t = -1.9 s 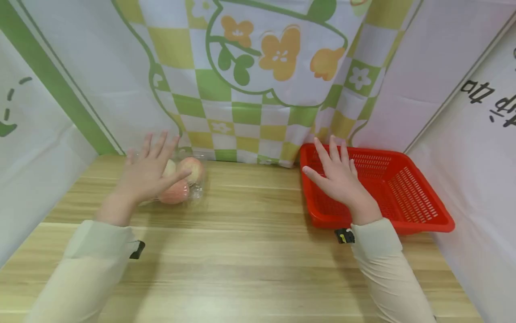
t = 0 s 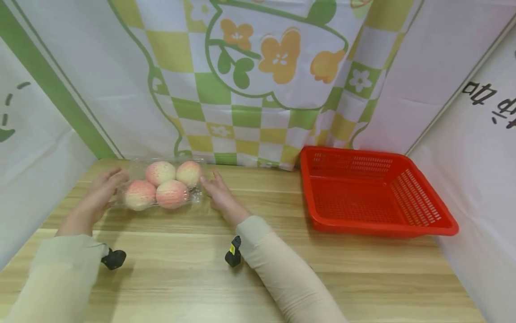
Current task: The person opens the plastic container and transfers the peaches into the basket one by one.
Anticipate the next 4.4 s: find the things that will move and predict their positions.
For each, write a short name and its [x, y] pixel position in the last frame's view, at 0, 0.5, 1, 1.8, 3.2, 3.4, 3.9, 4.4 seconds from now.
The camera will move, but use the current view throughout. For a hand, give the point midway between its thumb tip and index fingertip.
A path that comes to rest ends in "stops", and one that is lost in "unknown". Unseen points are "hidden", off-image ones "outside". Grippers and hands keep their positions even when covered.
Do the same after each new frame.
clear plastic clamshell container: [162, 184] [162, 184] [164, 184] [176, 181] [234, 187] [239, 190] [246, 195] [249, 195]
pink and yellow peach: [172, 195] [172, 195] [174, 194] [188, 192] [242, 201] [246, 204] [253, 207] [256, 208]
left hand: [119, 170] [125, 172] [131, 173] [144, 175] [200, 179] [204, 183] [213, 186] [216, 186]
right hand: [203, 173] [196, 175] [189, 176] [202, 179] [256, 192] [260, 194] [268, 198] [271, 199]

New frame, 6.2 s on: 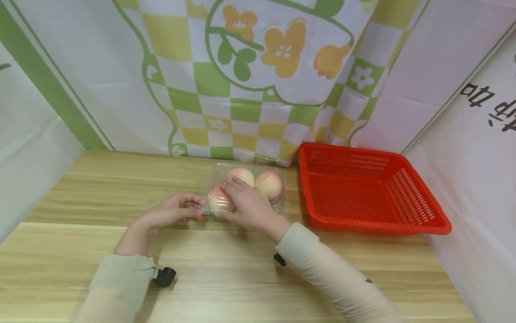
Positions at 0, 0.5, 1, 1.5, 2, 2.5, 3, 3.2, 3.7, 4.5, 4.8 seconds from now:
right hand: [212, 199] [213, 202] [212, 199] [211, 198] [214, 198] [234, 194] [250, 197] [254, 197] stops

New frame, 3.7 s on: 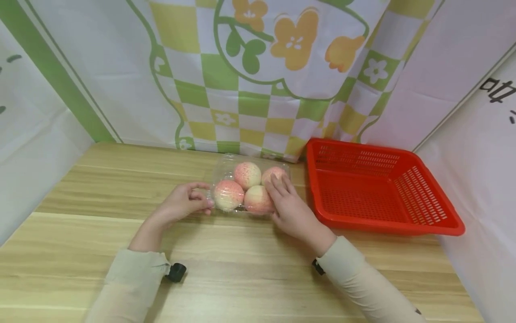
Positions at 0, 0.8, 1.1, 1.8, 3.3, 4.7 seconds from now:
right hand: [264, 194] [263, 193] [262, 191] [256, 187] [263, 161] [279, 120]

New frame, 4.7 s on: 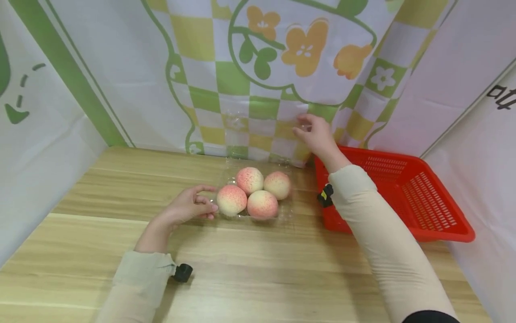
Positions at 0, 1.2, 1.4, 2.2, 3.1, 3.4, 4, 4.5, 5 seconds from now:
right hand: [288, 125] [281, 149] [277, 159] [264, 186] [251, 201] [249, 202] [248, 202] [250, 201] [253, 196]

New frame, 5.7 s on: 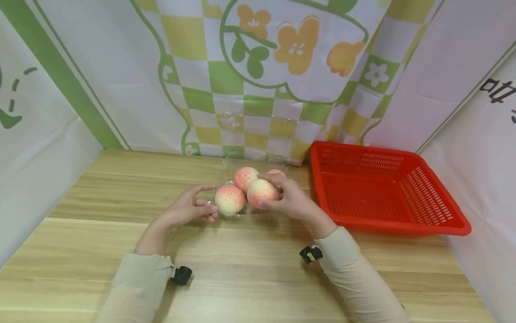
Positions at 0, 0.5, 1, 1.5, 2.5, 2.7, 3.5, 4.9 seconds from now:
pink and yellow peach: [263, 194] [263, 190] [265, 186] [270, 180] [304, 158] [314, 152] [336, 146] [361, 166]
right hand: [251, 191] [252, 186] [253, 183] [258, 176] [293, 154] [303, 147] [326, 139] [350, 159]

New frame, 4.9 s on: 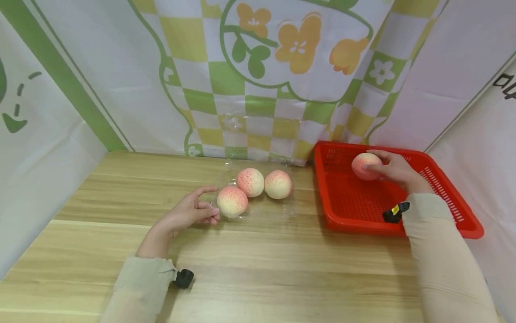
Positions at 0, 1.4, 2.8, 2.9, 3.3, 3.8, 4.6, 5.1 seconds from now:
pink and yellow peach: [367, 166] [356, 180] [357, 188] stops
right hand: [355, 159] [342, 176] [323, 149] [319, 148] [301, 150] [275, 157] [262, 169] [265, 173]

